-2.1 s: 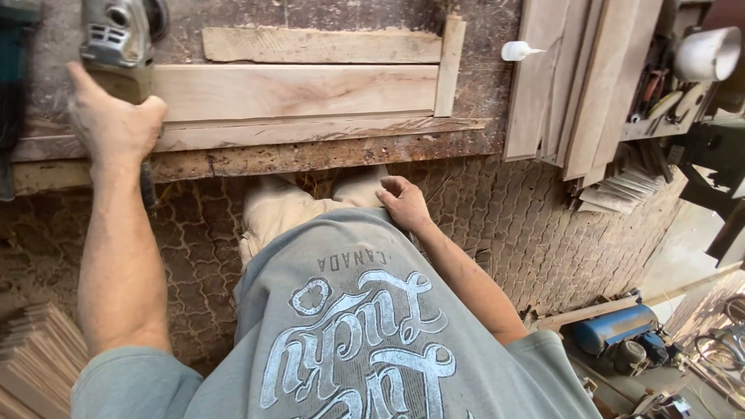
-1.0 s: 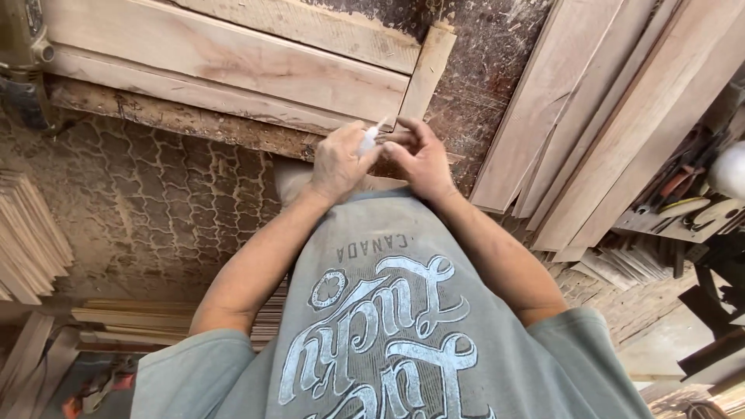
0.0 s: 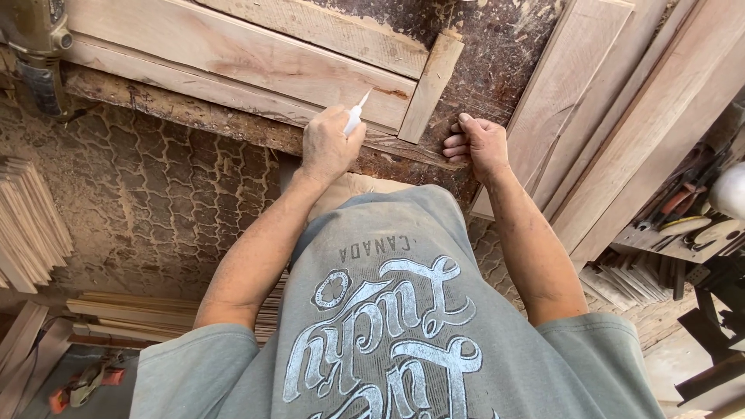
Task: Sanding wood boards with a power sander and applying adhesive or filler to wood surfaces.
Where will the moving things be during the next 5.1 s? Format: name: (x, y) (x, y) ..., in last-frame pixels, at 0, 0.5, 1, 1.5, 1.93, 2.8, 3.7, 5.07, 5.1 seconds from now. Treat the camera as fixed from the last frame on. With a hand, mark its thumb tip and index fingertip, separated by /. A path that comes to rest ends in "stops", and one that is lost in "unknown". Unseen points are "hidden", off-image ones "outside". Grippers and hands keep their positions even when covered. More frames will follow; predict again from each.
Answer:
small white glue bottle: (353, 119) (342, 107) (288, 114) (246, 95) (262, 106) (252, 130) (371, 129) (323, 135) (314, 129)
left hand: (360, 124)/(348, 133) (344, 112)/(336, 121) (285, 115)/(286, 129) (244, 98)/(245, 116) (255, 105)/(252, 127) (252, 128)/(247, 141) (372, 149)/(365, 128) (338, 144)/(332, 130) (332, 141)/(326, 126)
right hand: (465, 116)/(459, 129) (468, 113)/(461, 126) (469, 104)/(460, 120) (472, 101)/(464, 119) (480, 83)/(473, 97) outside (411, 154)/(405, 152) (540, 136)/(543, 123) (528, 141)/(528, 126)

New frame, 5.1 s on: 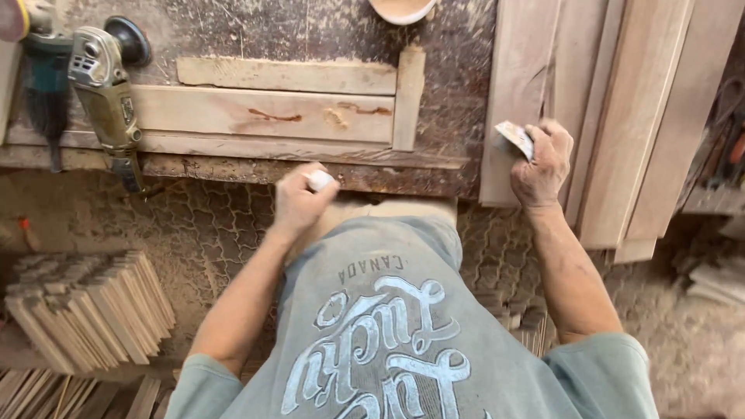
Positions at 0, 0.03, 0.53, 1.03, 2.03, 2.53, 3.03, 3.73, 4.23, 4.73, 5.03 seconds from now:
small white glue bottle: (318, 180) (310, 177) (249, 165) (169, 94) (178, 87) (131, 92) (110, 89) (179, 118) (354, 142) (325, 134) (327, 136)
worn folded sandpaper sheet: (516, 139) (509, 139) (341, 237) (290, 165) (327, 129) (273, 141) (193, 142) (298, 139) (438, 111) (437, 104) (441, 100)
left hand: (336, 185)/(329, 175) (330, 184)/(322, 173) (259, 167)/(248, 158) (183, 89)/(167, 73) (194, 81)/(172, 59) (138, 86)/(128, 70) (113, 86)/(107, 71) (193, 112)/(182, 116) (356, 138)/(345, 138) (328, 131)/(320, 142) (322, 135)/(319, 145)
right hand: (525, 137)/(522, 124) (514, 144)/(509, 130) (345, 239)/(330, 225) (291, 160)/(281, 141) (337, 127)/(331, 103) (280, 140)/(265, 114) (197, 140)/(185, 121) (309, 133)/(288, 116) (429, 109)/(438, 84) (426, 106)/(435, 80) (434, 109)/(434, 76)

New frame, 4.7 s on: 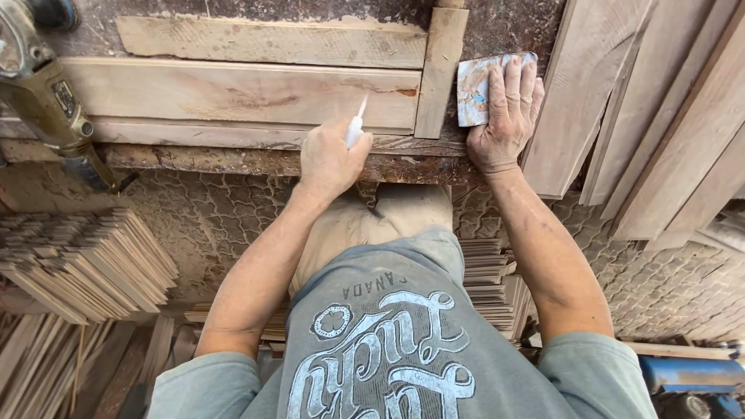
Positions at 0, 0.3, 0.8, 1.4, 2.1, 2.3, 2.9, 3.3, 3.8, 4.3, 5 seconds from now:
olive and silver angle grinder sander: (44, 93) (44, 93) (44, 93) (44, 93) (44, 93) (44, 93) (44, 93) (44, 93) (10, 96) (140, 242) (218, 234)
small white glue bottle: (354, 130) (345, 131) (258, 146) (239, 140) (380, 118) (414, 26) (487, 41) (454, 18) stops
worn folded sandpaper sheet: (487, 88) (483, 86) (478, 79) (481, 81) (542, 26) (532, 47) (476, 52) stops
left hand: (364, 138)/(353, 149) (354, 138)/(349, 147) (272, 148)/(265, 168) (253, 138)/(251, 157) (398, 123)/(384, 101) (424, 45)/(415, 29) (472, 51)/(480, 28) (207, 167)/(174, 158) (29, 134)/outside (117, 245)/(135, 240) (202, 224)/(215, 232)
right hand: (477, 97)/(493, 67) (486, 99)/(493, 61) (482, 92)/(494, 56) (488, 94)/(499, 57) (539, 38)/(543, 11) (551, 50)/(550, 53) (559, 98)/(611, 75) (404, 196)/(407, 195) (162, 214)/(170, 188) (209, 271)/(205, 235) (280, 248)/(264, 213)

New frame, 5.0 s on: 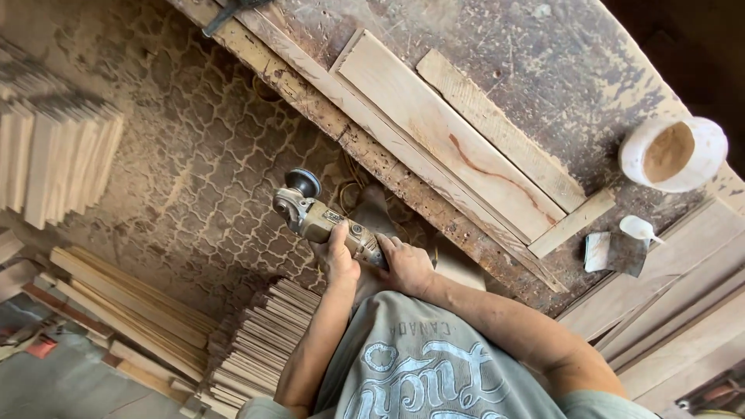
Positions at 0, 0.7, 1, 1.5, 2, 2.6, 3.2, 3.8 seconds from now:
olive and silver angle grinder sander: (320, 221) (309, 157) (400, 149) (409, 145) (410, 156) (531, 281) (543, 286) (388, 148)
left hand: (344, 214)/(325, 220) (339, 196)/(305, 175) (393, 202)/(378, 192) (391, 199)/(378, 195) (385, 191)/(376, 186) (490, 295)/(464, 270) (506, 297)/(483, 273) (352, 187)/(353, 178)
right hand: (379, 273)/(381, 237) (351, 228)/(353, 202) (369, 167)/(375, 163) (368, 139)/(373, 145) (383, 175)/(392, 166) (507, 285)/(508, 277) (515, 286)/(519, 275) (354, 170)/(359, 165)

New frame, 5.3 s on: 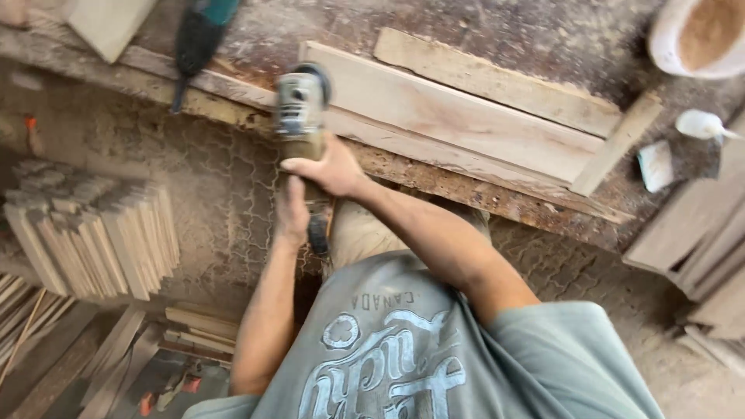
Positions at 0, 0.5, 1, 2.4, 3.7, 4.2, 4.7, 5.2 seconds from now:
olive and silver angle grinder sander: (300, 130) (484, 178) (497, 184) (539, 182) (482, 224) (465, 220) (502, 222) (457, 191)
long pale board with reddish streak: (454, 119) (454, 119) (454, 119) (454, 119) (471, 87) outside outside outside
left hand: (300, 183)/(310, 165) (459, 213)/(437, 197) (479, 217)/(454, 198) (513, 214)/(484, 201) (408, 90)/(398, 48) (237, 18)/(205, 18) (274, 50)/(250, 33) (457, 237)/(444, 182)
right hand: (283, 165)/(301, 152) (461, 201)/(470, 184) (471, 205)/(478, 186) (512, 196)/(510, 183) (461, 247)/(467, 203) (443, 239)/(453, 199) (483, 247)/(487, 198) (568, 230)/(569, 202)

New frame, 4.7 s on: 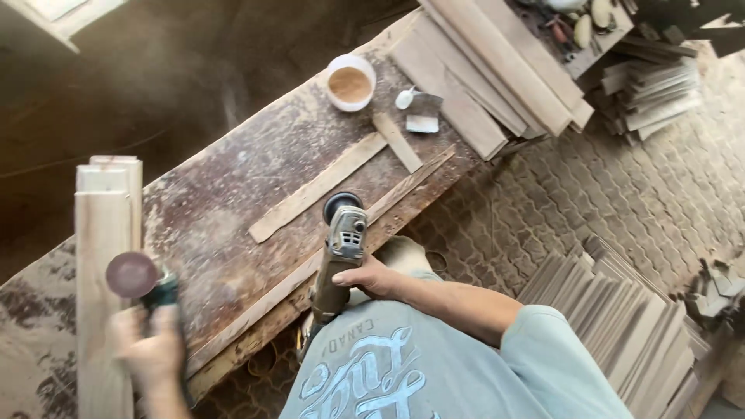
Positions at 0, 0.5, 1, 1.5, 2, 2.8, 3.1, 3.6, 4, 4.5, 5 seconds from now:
olive and silver angle grinder sander: (341, 258) (308, 275) (328, 330) (319, 383) outside outside outside (217, 354) (208, 337) (185, 343) (185, 343)
small white glue bottle: (404, 99) (404, 99) (404, 99) (404, 99) (404, 99) (404, 99) (404, 99) (404, 99) (404, 99) (381, 140) (364, 153)
long pale board with reddish streak: (104, 305) (87, 376) (87, 376) (87, 376) (87, 376) (87, 376) (87, 376) (87, 376) (87, 376) hidden hidden
short pinkish board with crack: (451, 99) (451, 99) (431, 100) (332, 220) (298, 239) (311, 244) stops
left hand: (169, 314)/(151, 319) (343, 291)/(308, 275) (355, 328)/(337, 335) (347, 372)/(330, 386) (311, 413)/outside outside outside (230, 366)/(203, 366) (236, 355)/(209, 364) (336, 260)/(311, 255) (373, 211)/(358, 206)
right hand: (339, 282)/(326, 258) (395, 218)/(389, 205) (460, 143)/(491, 145) (392, 204)/(412, 188) (342, 222)/(320, 208) outside outside (385, 287)/(387, 269) (420, 162)/(426, 143) (401, 137)/(398, 130) (361, 163)/(356, 152)

